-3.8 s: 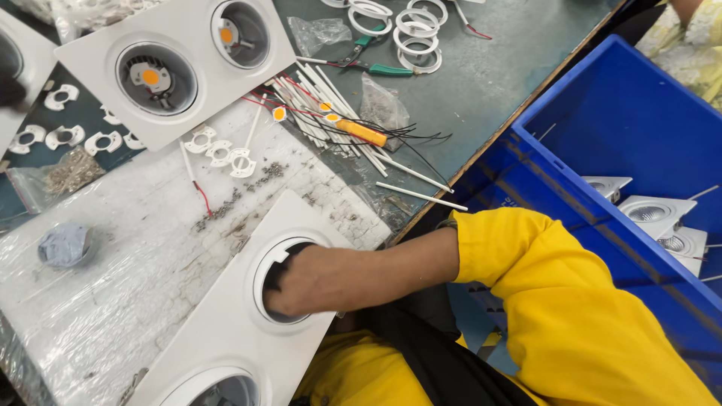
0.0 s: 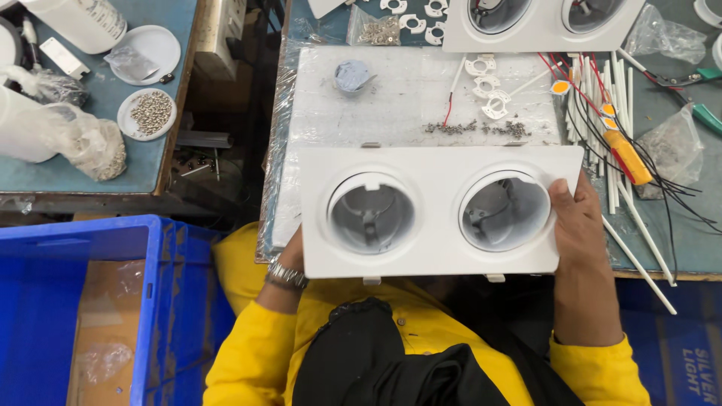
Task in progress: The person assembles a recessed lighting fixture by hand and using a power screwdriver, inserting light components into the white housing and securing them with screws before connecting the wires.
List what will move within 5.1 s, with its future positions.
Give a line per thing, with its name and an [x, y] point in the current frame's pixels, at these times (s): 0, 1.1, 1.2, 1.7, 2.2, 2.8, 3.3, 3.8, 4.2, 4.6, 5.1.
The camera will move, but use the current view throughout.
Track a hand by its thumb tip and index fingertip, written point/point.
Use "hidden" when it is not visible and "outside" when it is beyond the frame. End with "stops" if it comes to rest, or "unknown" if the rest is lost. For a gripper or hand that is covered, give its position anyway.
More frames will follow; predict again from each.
white twin-socket light housing: [438, 211] [429, 206] [422, 207] [412, 190] [430, 181] stops
LED chip with red and black wires: [561, 87] [561, 87] [561, 87] [561, 87] [627, 116] [520, 200] [414, 283] [415, 223] [407, 216] [294, 27] [253, 51]
white plastic LED holder ring: [495, 107] [495, 107] [495, 107] [495, 107] [495, 107] [495, 107] [512, 63] [409, 224] [403, 218] [278, 27] [239, 47]
left hand: [346, 211]/[358, 195] [336, 211]/[334, 178] [348, 212]/[335, 183] [353, 207]/[335, 186] [340, 198]/[306, 174] [404, 276]/[398, 272] [398, 301]/[394, 294] [403, 242]/[395, 236] [395, 233]/[387, 228] [275, 45]/[278, 58] [248, 55]/[256, 66]
right hand: [559, 184]/[548, 159] [552, 209]/[536, 187] [548, 210]/[532, 186] [611, 134]/[603, 131] [626, 91]/[625, 90] [513, 66]/[525, 48] [512, 68]/[504, 53] [428, 227]/[420, 210] [412, 231]/[400, 209] [404, 25]/outside [400, 98]/[380, 59]

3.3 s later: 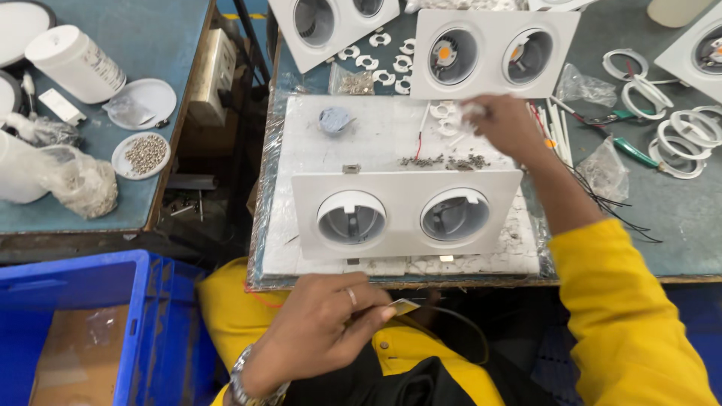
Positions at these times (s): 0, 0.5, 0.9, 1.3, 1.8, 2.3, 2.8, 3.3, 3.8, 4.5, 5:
LED chip with red and black wires: [403, 306] [399, 251] [390, 246] [284, 89] [242, 107] [277, 101] [284, 99] [296, 97] [304, 99] [304, 98] [331, 100]
white plastic LED holder ring: [469, 115] [395, 243] [390, 238] [279, 87] [239, 106] [274, 98] [282, 96] [294, 94] [302, 96] [302, 96] [329, 99]
thin paste applicator stick: hidden hidden hidden hidden [359, 125] [356, 120] [356, 119] [348, 127] [358, 105] [353, 84] [338, 84]
left hand: [390, 314]/[385, 309] [391, 261]/[383, 257] [383, 253]/[375, 251] [273, 101]/[276, 111] [244, 111]/[251, 120] [276, 105]/[279, 116] [281, 103]/[284, 118] [291, 101]/[294, 111] [301, 105]/[303, 109] [303, 106]/[306, 110] [325, 107]/[328, 112]
right hand: [470, 119]/[462, 107] [411, 246]/[404, 232] [398, 249]/[386, 231] [380, 85]/[370, 59] [378, 145]/[360, 113] [362, 117]/[365, 116] [364, 116]/[367, 114] [358, 129]/[362, 130] [367, 104]/[369, 106] [365, 84]/[367, 83] [354, 87]/[355, 85]

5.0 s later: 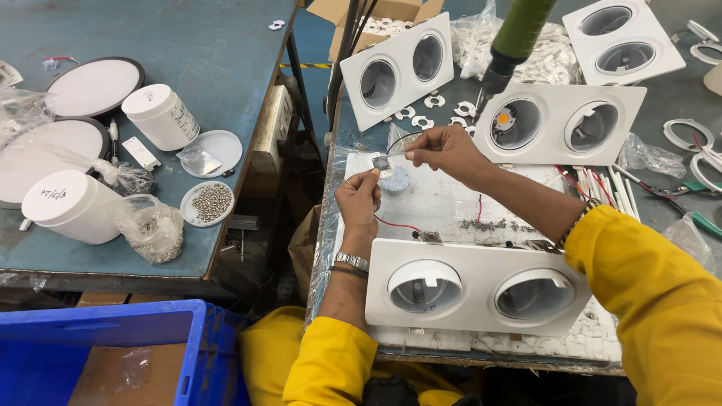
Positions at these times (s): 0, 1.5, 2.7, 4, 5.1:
white twin-socket light housing: [476, 286] [476, 286] [482, 283] [487, 276] [487, 276]
LED chip with red and black wires: [381, 164] [382, 166] [341, 159] [431, 264] [426, 272]
white plastic LED holder ring: [381, 164] [382, 166] [339, 159] [430, 263] [426, 274]
thin paste applicator stick: [396, 155] [398, 147] [407, 178] stops
left hand: [377, 171]/[380, 176] [377, 175]/[379, 177] [340, 174]/[341, 173] [419, 274]/[415, 271] [451, 322]/[407, 293]
right hand: [410, 156]/[409, 154] [411, 155]/[412, 150] [428, 297]/[411, 241] [452, 260]/[433, 248] [458, 277]/[457, 269]

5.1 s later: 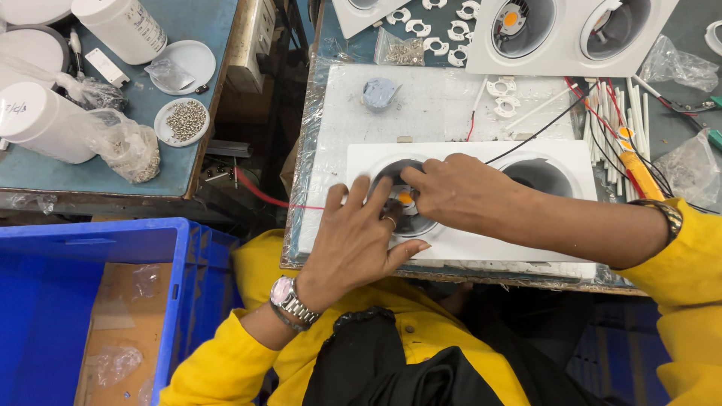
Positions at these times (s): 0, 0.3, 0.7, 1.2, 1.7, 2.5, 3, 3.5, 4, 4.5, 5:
white twin-socket light housing: [472, 203] [472, 203] [472, 203] [472, 203] [472, 203] [458, 203] [458, 203] [461, 201] [458, 221] [457, 233] [457, 232]
LED chip with red and black wires: [404, 198] [404, 199] [400, 200] [402, 198] [400, 197] [396, 196] [396, 196] [398, 195] [398, 208] [399, 218] [401, 218]
white plastic LED holder ring: [404, 201] [404, 201] [400, 202] [402, 199] [400, 199] [399, 197] [399, 197] [401, 196] [401, 209] [401, 219] [403, 220]
left hand: [424, 250]/[383, 220] [429, 278]/[403, 217] [429, 281]/[399, 215] [429, 277]/[404, 211] [428, 272]/[394, 217] [429, 273]/[398, 207] [415, 263]/[395, 211] [407, 265]/[397, 209] [402, 291]/[401, 223] [413, 286]/[403, 229] [416, 281]/[405, 230]
right hand: [439, 204]/[440, 195] [437, 205]/[432, 194] [426, 205]/[410, 198] [432, 204]/[417, 191] [428, 202]/[418, 192] [438, 166]/[437, 139] [437, 167]/[438, 137] [437, 167]/[437, 136] [558, 86]/[555, 76] [545, 127]/[544, 124] [530, 130]/[530, 126]

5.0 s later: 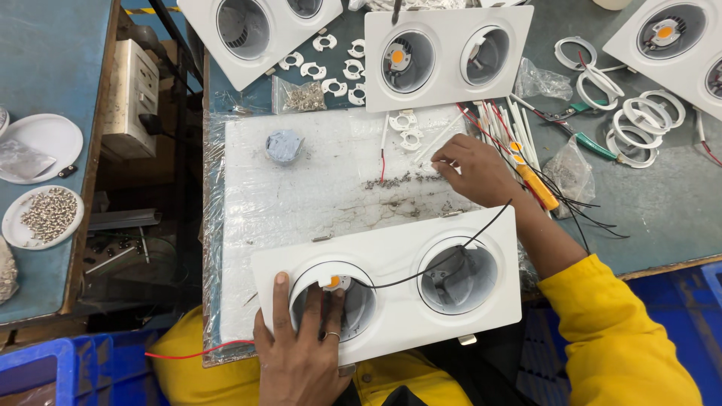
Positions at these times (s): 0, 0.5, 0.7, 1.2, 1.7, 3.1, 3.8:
white twin-socket light housing: [391, 286] [392, 286] [393, 287] [387, 258] [384, 248] [375, 258] [375, 258]
LED chip with red and black wires: [334, 281] [335, 279] [337, 279] [326, 259] stops
white plastic LED holder ring: [336, 282] [338, 280] [339, 280] [330, 260] stops
left hand: [361, 346]/[340, 294] [361, 344]/[338, 292] [360, 343]/[338, 295] [352, 342]/[334, 272] [347, 321]/[323, 266] [349, 316]/[323, 280] [352, 322]/[326, 282]
right hand: [438, 168]/[438, 164] [420, 177]/[417, 176] [418, 179]/[414, 176] [416, 190]/[410, 179] [457, 89]/[454, 88] [346, 247]/[350, 246] [352, 122]/[358, 112]

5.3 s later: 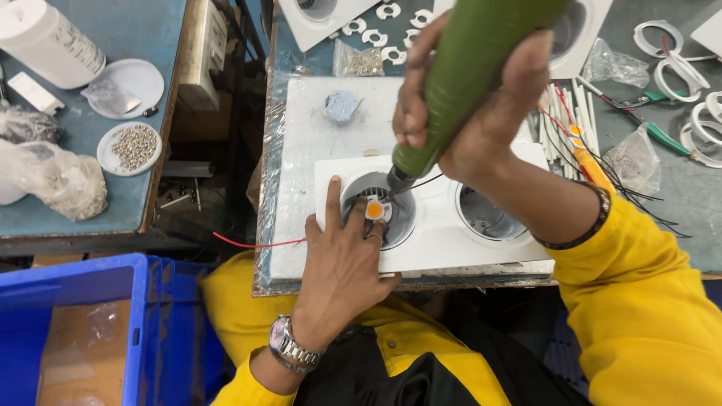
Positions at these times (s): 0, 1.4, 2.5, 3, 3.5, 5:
LED chip with red and black wires: [375, 210] [368, 209] [375, 212] [375, 213] [373, 217] [401, 184]
white plastic LED holder ring: [378, 211] [371, 211] [378, 213] [377, 214] [375, 219] [401, 186]
green power screwdriver: [474, 73] [459, 135] [467, 102] [446, 138] [449, 99] outside
left hand: [395, 279]/[378, 217] [394, 278]/[377, 224] [392, 274]/[379, 222] [393, 274]/[379, 227] [390, 279]/[378, 239] [422, 154]/[423, 150]
right hand: [545, 60]/[417, 71] [464, 212]/[381, 167] [481, 167]/[398, 142] [452, 206]/[385, 164] [459, 151]/[390, 141] outside/[502, 46]

